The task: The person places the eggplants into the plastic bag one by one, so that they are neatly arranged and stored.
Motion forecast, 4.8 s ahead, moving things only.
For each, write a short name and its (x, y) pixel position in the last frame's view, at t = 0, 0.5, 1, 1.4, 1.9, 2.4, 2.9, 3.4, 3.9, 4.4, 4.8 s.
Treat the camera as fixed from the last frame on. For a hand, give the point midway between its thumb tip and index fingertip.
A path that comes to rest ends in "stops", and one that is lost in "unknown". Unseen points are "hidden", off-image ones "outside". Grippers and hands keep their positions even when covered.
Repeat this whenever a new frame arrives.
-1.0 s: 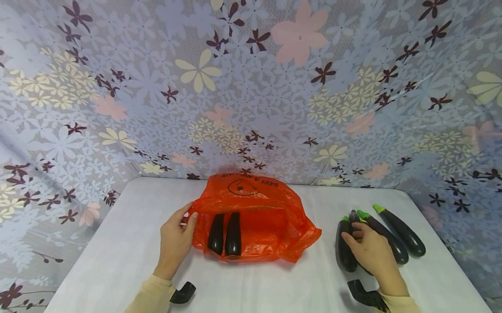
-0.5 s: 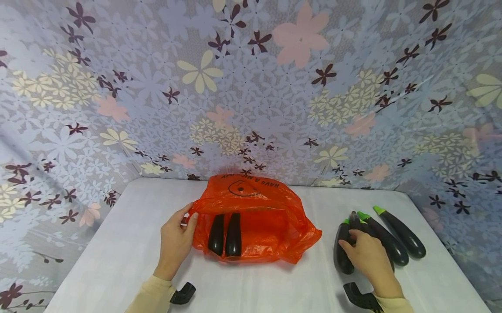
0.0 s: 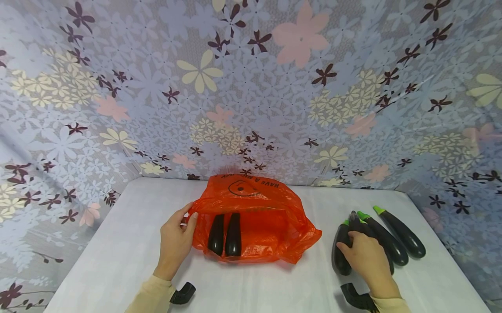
dark eggplant with green stem: (341, 249) (340, 250) (340, 250) (339, 250) (341, 246) (343, 240) (345, 235) (343, 230) (339, 228) (334, 226) (326, 226)
right hand: (350, 239) (346, 244) (347, 242) (346, 244) (348, 241) (350, 234) (353, 229) (351, 224) (348, 222) (343, 220) (336, 221)

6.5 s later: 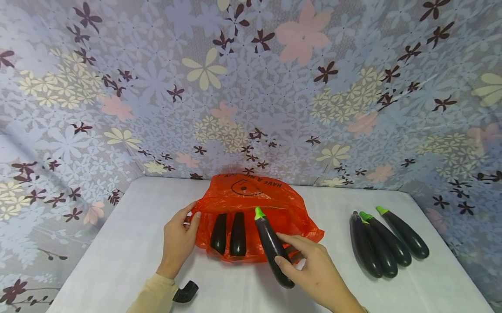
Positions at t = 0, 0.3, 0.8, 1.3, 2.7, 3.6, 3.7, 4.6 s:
dark eggplant with green stem: (273, 248) (268, 251) (265, 248) (264, 246) (255, 233) stops
right hand: (279, 245) (274, 248) (271, 243) (269, 239) (261, 222) (261, 221) (260, 223) (260, 230)

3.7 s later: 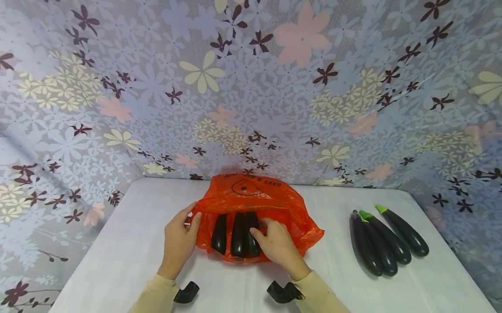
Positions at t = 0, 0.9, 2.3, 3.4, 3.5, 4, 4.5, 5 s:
right hand: (260, 224) (259, 231) (271, 232) (313, 226) (317, 226) (340, 219) (350, 218) (358, 218)

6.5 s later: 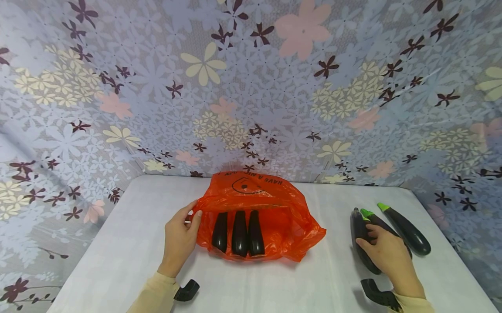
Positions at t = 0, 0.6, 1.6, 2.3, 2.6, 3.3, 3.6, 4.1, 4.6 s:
dark eggplant with purple stem: (361, 241) (349, 233) (347, 233) (349, 231) (349, 228) (349, 225) (349, 225) (347, 224) (340, 228)
right hand: (367, 231) (362, 232) (358, 231) (360, 229) (360, 226) (361, 223) (362, 222) (359, 220) (349, 222)

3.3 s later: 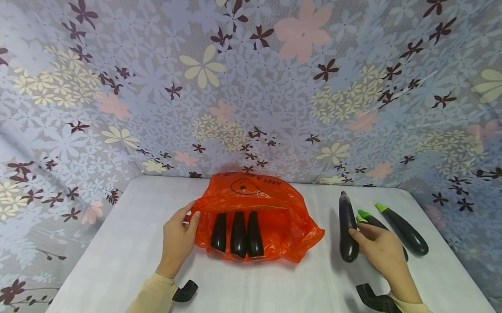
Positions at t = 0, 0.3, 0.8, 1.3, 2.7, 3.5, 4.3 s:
dark eggplant with purple stem: (347, 228) (348, 227) (345, 226) (337, 229) (294, 253) (280, 255) (267, 252)
right hand: (359, 225) (360, 223) (358, 222) (348, 224) (303, 244) (289, 249) (277, 247)

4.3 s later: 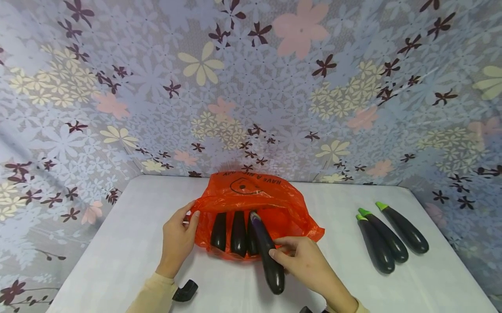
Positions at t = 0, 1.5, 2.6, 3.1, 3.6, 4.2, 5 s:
dark eggplant with purple stem: (267, 251) (262, 231) (266, 231) (268, 229) (267, 229) (269, 228) (273, 230)
right hand: (276, 246) (271, 220) (275, 227) (277, 224) (277, 228) stops

